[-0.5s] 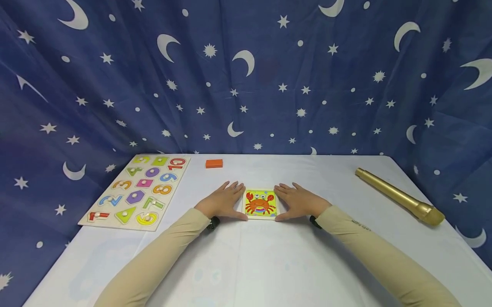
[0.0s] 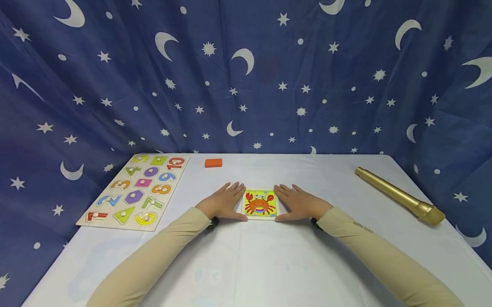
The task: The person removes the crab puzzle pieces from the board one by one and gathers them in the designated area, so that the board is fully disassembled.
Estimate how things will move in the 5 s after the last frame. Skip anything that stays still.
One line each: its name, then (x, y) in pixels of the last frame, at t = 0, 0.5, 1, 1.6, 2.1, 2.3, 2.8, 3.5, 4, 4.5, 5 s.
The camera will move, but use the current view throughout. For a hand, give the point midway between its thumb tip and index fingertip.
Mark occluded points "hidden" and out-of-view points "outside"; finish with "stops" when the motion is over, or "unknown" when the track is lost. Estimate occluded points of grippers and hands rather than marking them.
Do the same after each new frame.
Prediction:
right hand: (273, 205) (274, 192) (269, 192) (266, 194) (265, 192) (265, 193) (263, 194) (257, 195) (253, 195) stops

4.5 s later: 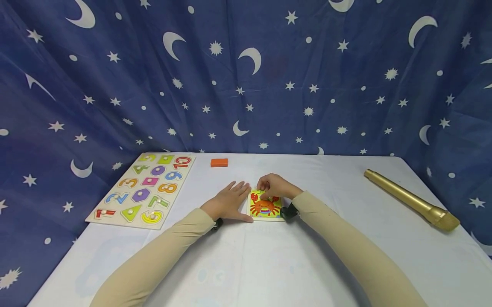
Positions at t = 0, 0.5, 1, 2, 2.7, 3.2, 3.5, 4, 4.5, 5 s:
yellow puzzle piece with red crab claw: (255, 196) (255, 195) (256, 194) (255, 194) (262, 187) (289, 179) (299, 181) stops
right hand: (258, 196) (258, 195) (258, 195) (257, 195) (263, 188) (290, 180) (299, 182) stops

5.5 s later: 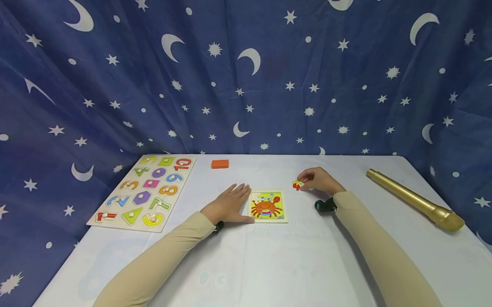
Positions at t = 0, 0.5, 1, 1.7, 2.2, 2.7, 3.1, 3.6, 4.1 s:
right hand: (298, 184) (299, 180) (271, 195) (258, 199) (259, 199) (261, 198) (263, 197) stops

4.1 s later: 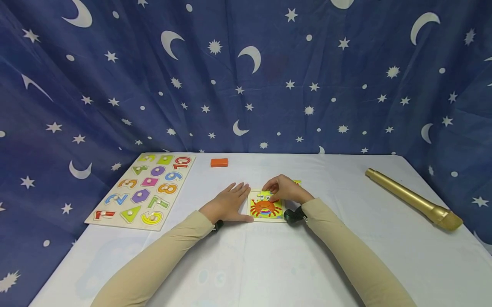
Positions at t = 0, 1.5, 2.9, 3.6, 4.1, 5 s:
yellow puzzle piece with crab eyes: (265, 194) (266, 194) (310, 178) (309, 184) (303, 183) (304, 182)
right hand: (265, 196) (265, 196) (310, 180) (309, 185) (304, 184) (301, 183)

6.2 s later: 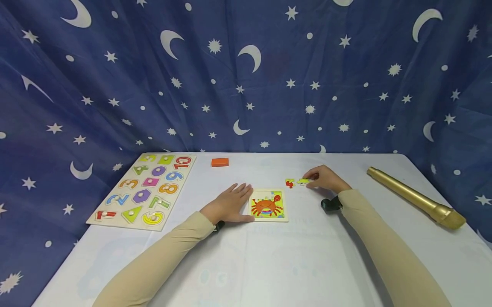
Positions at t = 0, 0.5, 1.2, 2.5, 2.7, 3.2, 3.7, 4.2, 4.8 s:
right hand: (304, 183) (303, 183) (287, 191) (275, 196) stops

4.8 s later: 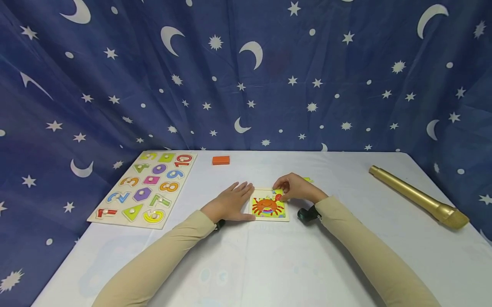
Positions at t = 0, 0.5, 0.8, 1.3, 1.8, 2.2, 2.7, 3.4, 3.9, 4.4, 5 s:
yellow puzzle piece with red crab claw: (278, 195) (278, 194) (280, 195) (279, 195) (279, 193) (280, 193) (306, 186) (324, 178) (320, 181) stops
right hand: (275, 195) (278, 195) (279, 195) (279, 195) (279, 194) (280, 193) (305, 186) (324, 178) (320, 180) stops

